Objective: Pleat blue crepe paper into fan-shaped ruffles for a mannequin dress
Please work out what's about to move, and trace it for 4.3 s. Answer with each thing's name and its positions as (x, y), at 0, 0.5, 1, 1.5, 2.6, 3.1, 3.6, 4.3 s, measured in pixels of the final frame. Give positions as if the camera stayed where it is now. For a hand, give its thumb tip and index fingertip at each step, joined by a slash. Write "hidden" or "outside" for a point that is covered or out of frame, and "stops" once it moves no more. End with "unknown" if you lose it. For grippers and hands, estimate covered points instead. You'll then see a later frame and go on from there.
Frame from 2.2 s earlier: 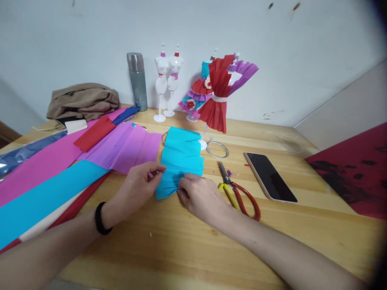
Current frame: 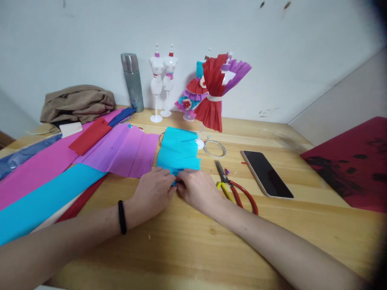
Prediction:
left hand: (173, 185)/(172, 187) (172, 179)/(171, 186) (171, 180)/(170, 187) (173, 184)/(169, 190) (167, 179)/(168, 184) (167, 177)/(170, 180) (172, 184)/(169, 190) (167, 173)/(165, 181)
right hand: (179, 183)/(179, 186) (195, 175)/(188, 180) (202, 195)/(189, 203) (193, 172)/(185, 177) (182, 187)/(179, 185) (182, 185)/(179, 184) (180, 186)/(179, 184) (180, 181)/(178, 180)

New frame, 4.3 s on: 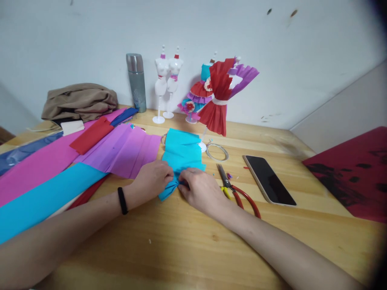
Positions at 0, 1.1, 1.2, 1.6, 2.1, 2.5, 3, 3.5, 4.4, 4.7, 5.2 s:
left hand: (169, 175)/(167, 183) (169, 173)/(166, 182) (169, 173)/(168, 181) (168, 172)/(172, 178) (172, 176)/(169, 182) (173, 179)/(168, 185) (170, 170)/(166, 178) (167, 169)/(167, 176) (165, 163)/(167, 169) (166, 162)/(168, 166) (174, 171)/(174, 177)

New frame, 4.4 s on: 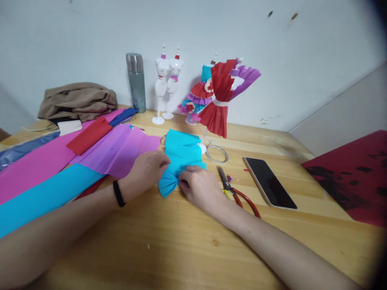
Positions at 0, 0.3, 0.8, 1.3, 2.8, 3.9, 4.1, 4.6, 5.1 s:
pleated blue crepe paper: (181, 161) (180, 161) (181, 161) (183, 160) (182, 160) (179, 164) (179, 163) (185, 150) (184, 154)
left hand: (164, 165)/(166, 171) (166, 164)/(168, 168) (174, 173)/(173, 180) (176, 186)/(173, 187) (173, 177)/(168, 186) (161, 159)/(169, 164) (161, 160)/(169, 165) (168, 156)/(170, 157) (184, 171)/(175, 179)
right hand: (182, 180)/(181, 185) (181, 179)/(181, 185) (182, 183)/(183, 187) (182, 186)/(184, 190) (182, 181)/(183, 185) (183, 180)/(185, 188) (181, 180)/(184, 187) (190, 161)/(190, 166) (182, 168)/(184, 171)

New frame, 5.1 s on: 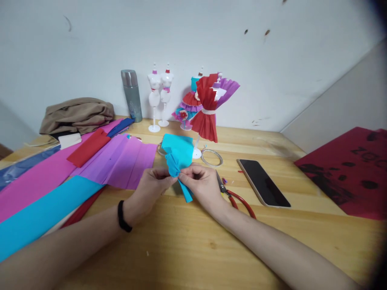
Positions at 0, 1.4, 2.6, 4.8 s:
pleated blue crepe paper: (178, 161) (172, 173) (171, 175) (173, 169)
left hand: (179, 177)/(171, 185) (168, 178)/(177, 171) (168, 180)/(175, 174) (174, 176)/(172, 180)
right hand: (177, 175)/(179, 177) (185, 168)/(182, 172) (175, 178)/(181, 182) (176, 178)/(178, 183)

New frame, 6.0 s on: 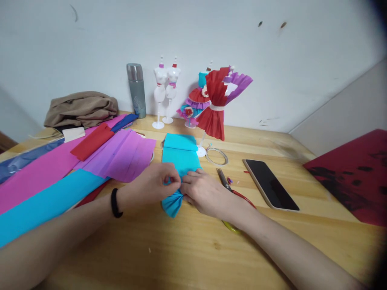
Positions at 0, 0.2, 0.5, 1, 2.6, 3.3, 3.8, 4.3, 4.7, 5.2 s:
left hand: (175, 181)/(175, 187) (173, 188)/(174, 190) (176, 192)/(171, 196) (174, 189)/(170, 196) (174, 189)/(170, 195) (171, 190)/(170, 196) (169, 186)/(176, 187) (182, 206)/(179, 207) (176, 202)/(179, 207) (176, 200)/(178, 206)
right hand: (185, 193)/(185, 196) (185, 193)/(185, 195) (183, 195)/(185, 193) (184, 196)/(187, 199) (183, 193)/(187, 196) (185, 193)/(186, 195) (196, 192)/(194, 194) (203, 189)/(199, 197) (200, 195)/(198, 201) (193, 194)/(195, 198)

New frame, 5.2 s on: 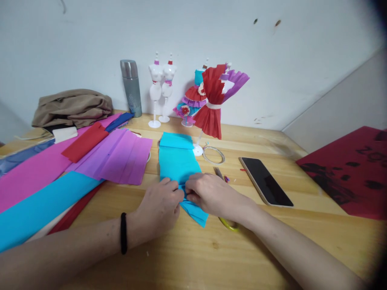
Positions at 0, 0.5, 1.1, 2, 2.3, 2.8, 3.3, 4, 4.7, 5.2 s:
left hand: (174, 200)/(176, 206) (174, 201)/(176, 205) (178, 197)/(176, 206) (177, 194)/(177, 200) stops
right hand: (191, 194)/(193, 198) (187, 194)/(188, 197) (187, 190)/(186, 194) (188, 194)/(185, 203) (191, 197)/(180, 205) (192, 189)/(183, 191) (186, 185)/(182, 188) (185, 192)/(182, 198) (187, 185)/(181, 188) (183, 186)/(181, 186)

